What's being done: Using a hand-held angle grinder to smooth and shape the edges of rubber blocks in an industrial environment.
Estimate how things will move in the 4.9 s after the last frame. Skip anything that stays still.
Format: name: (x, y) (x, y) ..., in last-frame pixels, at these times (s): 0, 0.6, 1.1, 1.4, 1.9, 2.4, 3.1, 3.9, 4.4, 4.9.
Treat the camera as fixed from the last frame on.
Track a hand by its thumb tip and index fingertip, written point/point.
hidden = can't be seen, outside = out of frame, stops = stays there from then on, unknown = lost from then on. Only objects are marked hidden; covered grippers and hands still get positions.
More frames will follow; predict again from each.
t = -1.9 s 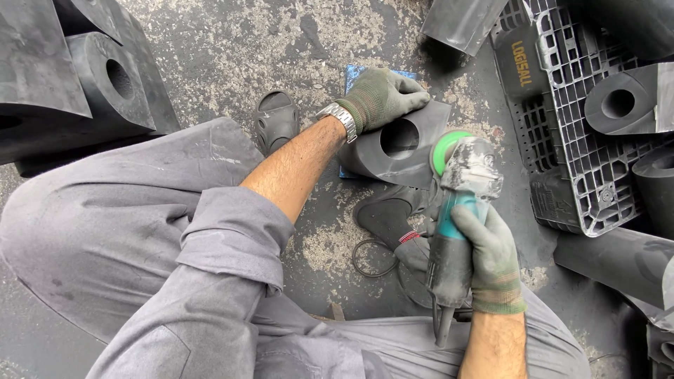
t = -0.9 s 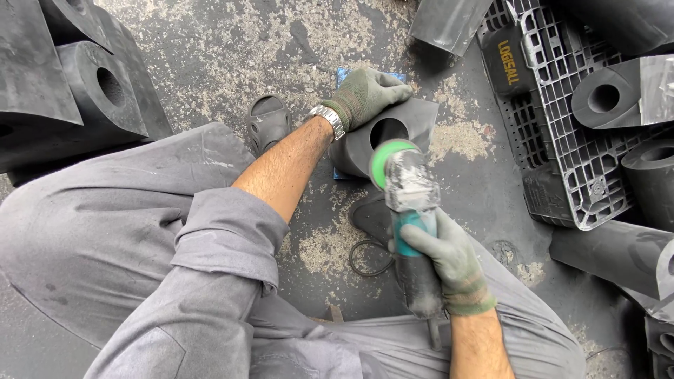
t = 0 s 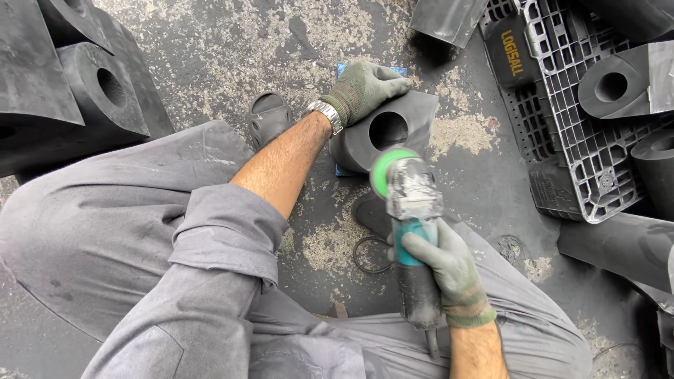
teal angle grinder with green disc: (415, 236) (410, 231) (456, 242) (445, 248) (432, 243) (421, 240) (437, 233) (438, 239) (437, 240) (430, 236)
right hand: (409, 236)/(402, 223) (404, 232)/(400, 218) (463, 236)/(448, 225) (445, 242)/(431, 234) (433, 238)/(422, 229) (415, 237)/(410, 226) (436, 227)/(427, 219) (437, 235)/(420, 221) (436, 235)/(422, 223) (425, 232)/(414, 225)

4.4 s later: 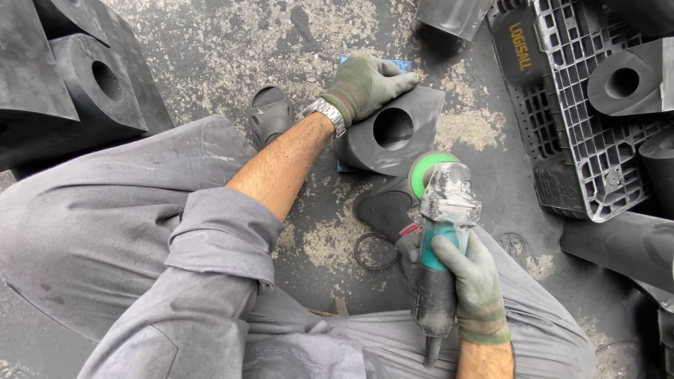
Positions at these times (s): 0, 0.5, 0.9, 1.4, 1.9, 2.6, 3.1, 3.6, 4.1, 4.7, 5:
teal angle grinder with green disc: (441, 242) (434, 238) (440, 237) (441, 230) (475, 231) (471, 236) (438, 235) (439, 241) (454, 249) (452, 242) (446, 245)
left hand: (416, 81)/(404, 85) (417, 81)/(405, 82) (418, 80)/(403, 86) (418, 76)/(405, 83) (410, 65)/(392, 72) (385, 123)/(403, 81) (394, 101)/(398, 76) (388, 92)/(399, 75) stops
right hand: (440, 238)/(426, 224) (429, 234)/(418, 226) (441, 232)/(429, 223) (439, 225)/(431, 219) (487, 222)/(472, 209) (464, 233)/(456, 219) (430, 233)/(417, 223) (433, 239)/(424, 227) (447, 244)/(438, 234) (447, 238)/(441, 222) (439, 240)/(431, 223)

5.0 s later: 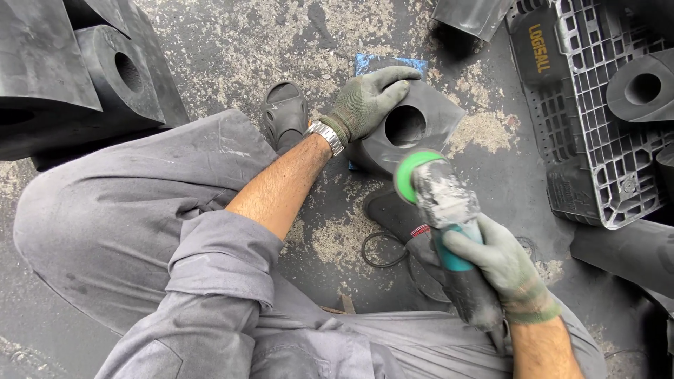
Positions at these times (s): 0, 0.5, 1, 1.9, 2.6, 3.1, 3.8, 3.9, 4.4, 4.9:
teal angle grinder with green disc: (455, 240) (461, 240) (465, 233) (480, 223) (468, 224) (453, 232) (447, 233) (441, 230) (450, 230) (463, 236)
right hand: (449, 234)/(439, 219) (456, 234)/(447, 218) (459, 226)/(451, 212) (479, 214)/(467, 209) (463, 218)/(453, 207) (447, 232)/(440, 211) (441, 231)/(434, 212) (432, 232)/(425, 211) (444, 227)/(435, 207) (457, 230)/(448, 212)

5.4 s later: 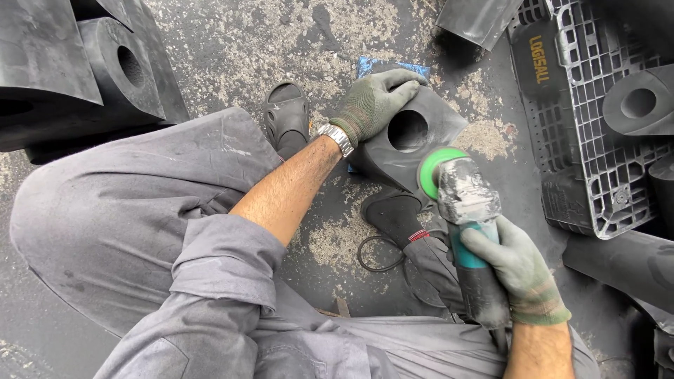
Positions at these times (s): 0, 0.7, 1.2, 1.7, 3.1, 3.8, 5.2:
teal angle grinder with green disc: (472, 238) (426, 226) (433, 218) (569, 275) (525, 275) stops
black rubber block with hole: (406, 137) (406, 134) (404, 131) (416, 147) stops
left hand: (417, 88)/(422, 82) (408, 94)/(421, 86) (403, 82)/(418, 79) (433, 235)/(441, 183) (429, 262)/(444, 214) (455, 233)/(468, 179) (448, 242)/(462, 188)
right hand: (467, 232)/(460, 220) (419, 225)/(414, 205) (428, 215)/(422, 204) (613, 269)/(572, 247) (550, 261)/(518, 250) stops

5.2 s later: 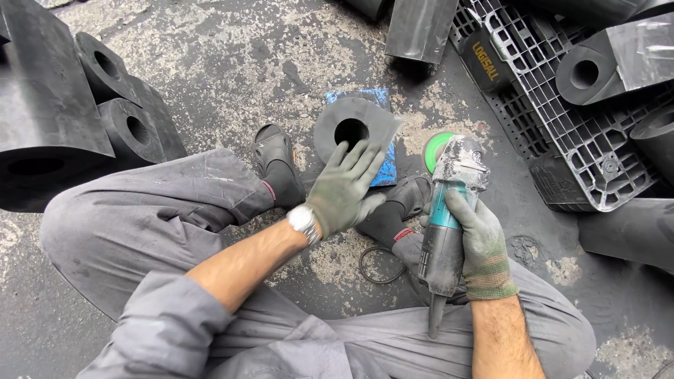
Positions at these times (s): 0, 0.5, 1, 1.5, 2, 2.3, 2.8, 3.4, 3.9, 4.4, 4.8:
teal angle grinder with green disc: (448, 211) (447, 214) (432, 211) (397, 209) (388, 208) (405, 203) (393, 204) (359, 197) (358, 191) (465, 223) (456, 230)
left hand: (384, 200)/(378, 151) (383, 204)/(375, 155) (404, 244)/(391, 245) (398, 241)/(411, 243) (389, 240)/(402, 232) (403, 237)/(414, 238) (393, 237)/(409, 238) (361, 226)/(378, 216) (356, 224)/(375, 214) (392, 216)/(377, 182) (399, 151)/(394, 109)
right hand: (455, 191)/(443, 194) (452, 193)/(440, 193) (437, 191)/(421, 193) (396, 194)/(393, 197) (383, 195)/(384, 194) (401, 190)/(398, 196) (388, 191)/(389, 192) (354, 189)/(356, 189) (354, 184)/(355, 189) (480, 210)/(461, 208) (476, 214)/(452, 212)

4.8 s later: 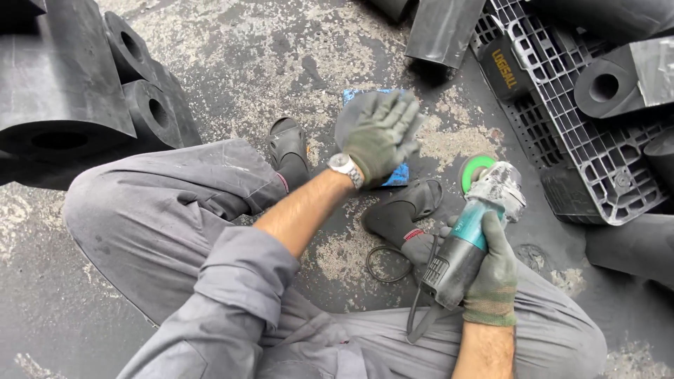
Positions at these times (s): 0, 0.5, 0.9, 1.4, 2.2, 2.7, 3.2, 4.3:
teal angle grinder with green disc: (473, 230) (484, 231) (481, 228) (469, 218) (365, 153) (329, 154) (347, 155) (403, 150)
black rubber block with hole: (371, 128) (379, 137) (381, 116) (384, 140) (392, 130) stops
left hand: (420, 148)/(418, 105) (381, 182)/(381, 134) (412, 123)/(369, 116) (340, 118)/(333, 138) (350, 172)/(367, 175) (315, 168)/(331, 173) (335, 166)/(350, 177) (395, 156)/(402, 178)
right hand: (495, 215)/(469, 212) (507, 217)/(474, 218) (503, 213)/(476, 211) (484, 205)/(466, 202) (366, 139)/(360, 141) (322, 137)/(328, 150) (344, 138)/(342, 148) (409, 131)/(400, 142)

